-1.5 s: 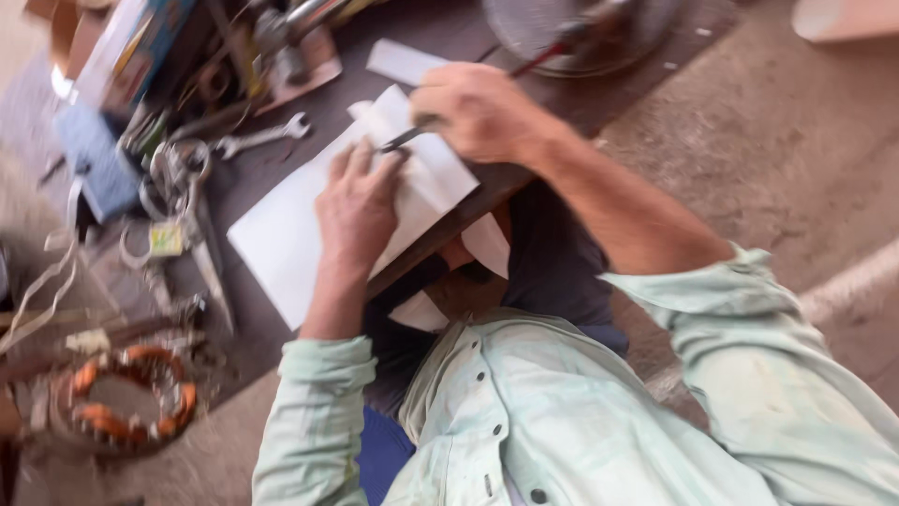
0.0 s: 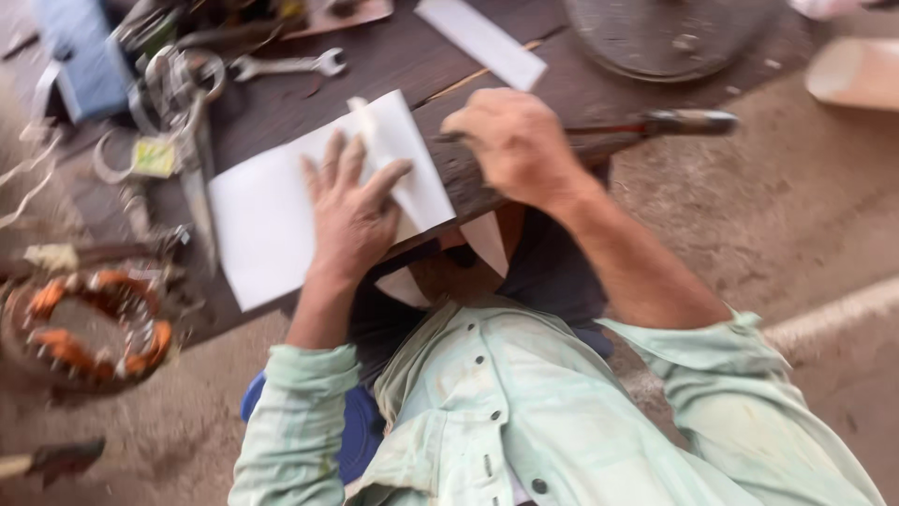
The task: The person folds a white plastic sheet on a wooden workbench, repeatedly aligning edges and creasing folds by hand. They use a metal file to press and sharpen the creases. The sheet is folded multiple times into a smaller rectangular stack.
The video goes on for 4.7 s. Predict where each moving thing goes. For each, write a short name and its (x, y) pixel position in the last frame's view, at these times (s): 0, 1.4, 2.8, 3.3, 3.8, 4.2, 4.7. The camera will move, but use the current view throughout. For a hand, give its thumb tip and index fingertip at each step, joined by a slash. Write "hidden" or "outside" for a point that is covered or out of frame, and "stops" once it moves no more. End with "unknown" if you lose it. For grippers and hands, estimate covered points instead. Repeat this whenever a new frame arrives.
white plastic sheet: (332, 200) (326, 198) (326, 192) (321, 187) (311, 202) (324, 199) (328, 196)
metal file with handle: (597, 129) (562, 95) (573, 147) (593, 93) (562, 65) stops
left hand: (385, 200)/(409, 168) (395, 174)/(405, 150) (392, 139)/(396, 121) (384, 132)/(390, 115) (387, 152)/(341, 113) (397, 231)/(375, 186) (350, 229)/(333, 178)
right hand: (462, 134)/(453, 134) (424, 71)/(425, 75) (463, 189)/(455, 193) (457, 95)/(464, 101) (375, 179)/(361, 153) (354, 181)/(344, 160) (343, 210)/(341, 145)

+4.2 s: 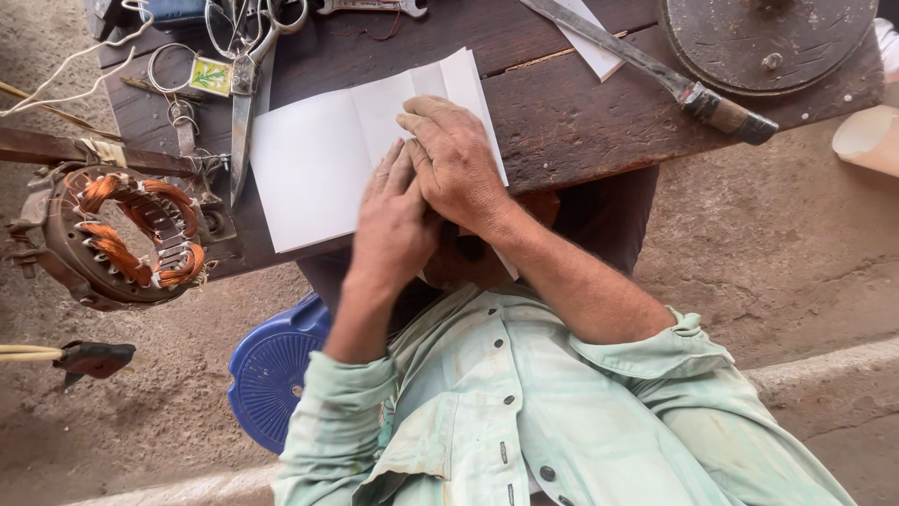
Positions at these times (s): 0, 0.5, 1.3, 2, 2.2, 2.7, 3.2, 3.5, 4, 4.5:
white plastic sheet: (377, 152) (378, 151) (380, 149) (391, 149) (390, 149) (387, 138) (384, 141) (389, 142) (396, 142) (402, 145)
left hand: (440, 198)/(428, 149) (394, 188)/(385, 134) (384, 201)/(365, 136) (409, 190)/(376, 121) (397, 188)/(370, 127) (392, 182)/(366, 116) (386, 181)/(348, 119) (392, 183)/(352, 120) (408, 185)/(369, 120) (414, 181)/(377, 112)
right hand: (411, 139)/(404, 117) (390, 168)/(400, 103) (374, 174)/(390, 90) (391, 175)/(414, 83) (391, 170)/(411, 82) (394, 164)/(416, 77) (392, 170)/(414, 80) (391, 172)/(414, 78) (397, 170)/(419, 81) (412, 167)/(432, 76)

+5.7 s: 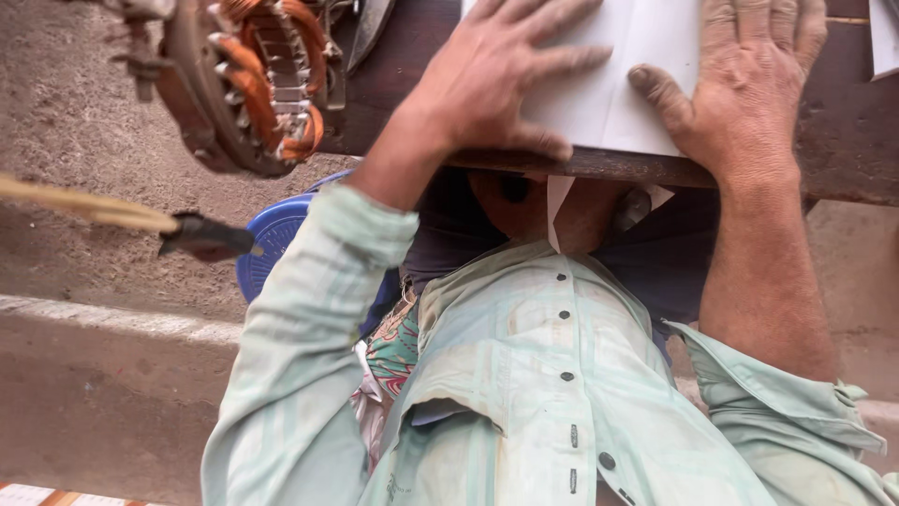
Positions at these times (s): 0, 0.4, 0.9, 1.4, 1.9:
white plastic sheet: (632, 63) (639, 39) (622, 28) (638, 35) (636, 37)
left hand: (566, 161)/(617, 42) (658, 39)/outside (635, 48)/outside (640, 50)/outside (645, 77)/outside
right hand: (624, 71)/outside (641, 64)/outside (634, 62)/outside (674, 30)/outside (663, 38)/outside

